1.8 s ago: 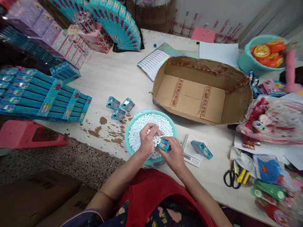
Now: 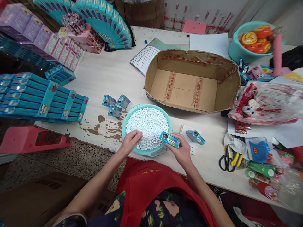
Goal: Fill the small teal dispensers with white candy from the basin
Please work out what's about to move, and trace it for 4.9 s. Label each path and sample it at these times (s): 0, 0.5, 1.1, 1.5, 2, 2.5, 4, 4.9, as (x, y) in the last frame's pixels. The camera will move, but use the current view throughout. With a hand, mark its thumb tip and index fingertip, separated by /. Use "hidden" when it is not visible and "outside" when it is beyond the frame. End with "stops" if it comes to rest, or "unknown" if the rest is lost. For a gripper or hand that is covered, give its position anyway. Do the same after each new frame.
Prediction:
small teal dispenser: (170, 140) (177, 145) (187, 151) (177, 154) (167, 144) (155, 134) (157, 133) (159, 135)
handful of white candy: hidden hidden hidden hidden (142, 123) (146, 129) (148, 130) (153, 132)
left hand: (141, 134)/(141, 140) (140, 173)/(136, 175) (134, 164)/(133, 166) (144, 129)/(139, 122) (148, 119)/(146, 122) (145, 119)/(145, 122) (150, 116)/(151, 121) (155, 123)/(156, 123)
right hand: (167, 142)/(171, 135) (173, 151)/(177, 143) (185, 159)/(188, 151) (173, 161)/(178, 153) (160, 151)/(166, 144) (150, 139)/(154, 133) (151, 138)/(156, 131) (155, 141)/(161, 134)

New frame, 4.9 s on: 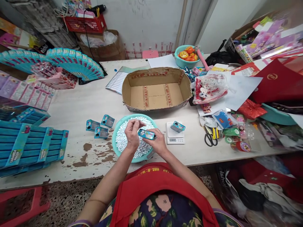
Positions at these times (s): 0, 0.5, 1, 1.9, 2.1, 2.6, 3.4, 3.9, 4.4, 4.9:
small teal dispenser: (147, 134) (171, 152) (170, 151) (170, 151) (170, 151) (170, 151) (163, 141) (145, 135) (145, 135) (165, 142)
small teal dispenser: (178, 127) (178, 127) (177, 126) (155, 130) (177, 126) stops
handful of white candy: (138, 129) (133, 131) (129, 132) (130, 126) (130, 127) (129, 128) (128, 131) (134, 130) (136, 129) hidden
left hand: (137, 121)/(139, 122) (143, 130)/(140, 133) (127, 121)/(129, 127) (128, 117)/(131, 125) (140, 130)/(137, 127) (136, 127)/(136, 128) (128, 122)/(129, 126) (133, 121)/(135, 125) (132, 119)/(136, 125) (142, 128)/(141, 129)
right hand: (144, 138)/(147, 131) (170, 153)/(172, 149) (177, 126)/(180, 123) (156, 133)/(159, 127) (177, 129)/(181, 125) (188, 138)/(190, 134) (161, 143)/(164, 137) (142, 137)/(143, 131) (142, 136)/(144, 131) (165, 145)/(166, 138)

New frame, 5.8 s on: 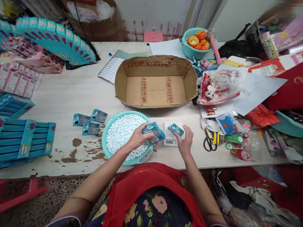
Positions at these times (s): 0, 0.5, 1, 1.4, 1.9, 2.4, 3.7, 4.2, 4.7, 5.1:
small teal dispenser: (176, 130) (175, 130) (175, 130) (175, 129) (163, 123) (159, 140) (209, 158) (191, 145) (177, 131) (177, 131)
small teal dispenser: (154, 132) (155, 143) (180, 153) (193, 156) (179, 131) (176, 130) (176, 130) (181, 129) (58, 137) (76, 136)
left hand: (154, 134)/(152, 125) (140, 126)/(147, 129) (132, 125)/(132, 131) (171, 130)/(170, 125) (161, 128)/(160, 126) (144, 129)/(146, 130) (137, 132)/(136, 132) (178, 130)/(181, 127) (67, 135)/(53, 136) unknown
right hand: (175, 133)/(182, 127) (155, 147)/(159, 141) (175, 159)/(178, 152) (189, 159)/(194, 155) (178, 133)/(183, 131) (159, 147)/(164, 141) (204, 161)/(211, 158) (188, 148)/(194, 145) (177, 136)/(184, 129) (193, 154)/(197, 152)

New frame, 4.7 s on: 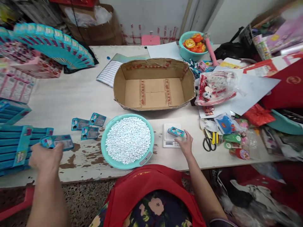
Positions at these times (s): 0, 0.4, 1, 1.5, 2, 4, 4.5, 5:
small teal dispenser: (177, 132) (177, 132) (176, 130) (169, 132) (159, 133) hidden hidden hidden
small teal dispenser: (57, 143) (76, 141) (76, 141) (76, 141) (76, 141) hidden hidden hidden
empty shallow cardboard box: (154, 84) (154, 84) (154, 84) (154, 84) (154, 84) hidden hidden outside
right hand: (177, 138)/(184, 130) (194, 155)/(198, 152) (176, 133)/(180, 129) (168, 135)/(170, 130) (156, 139)/(160, 131) unknown

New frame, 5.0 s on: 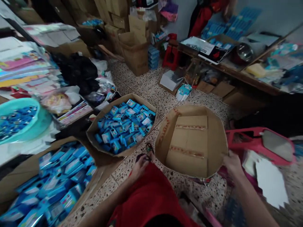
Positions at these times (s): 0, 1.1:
left hand: (148, 159)/(147, 155) (143, 141)/(145, 138)

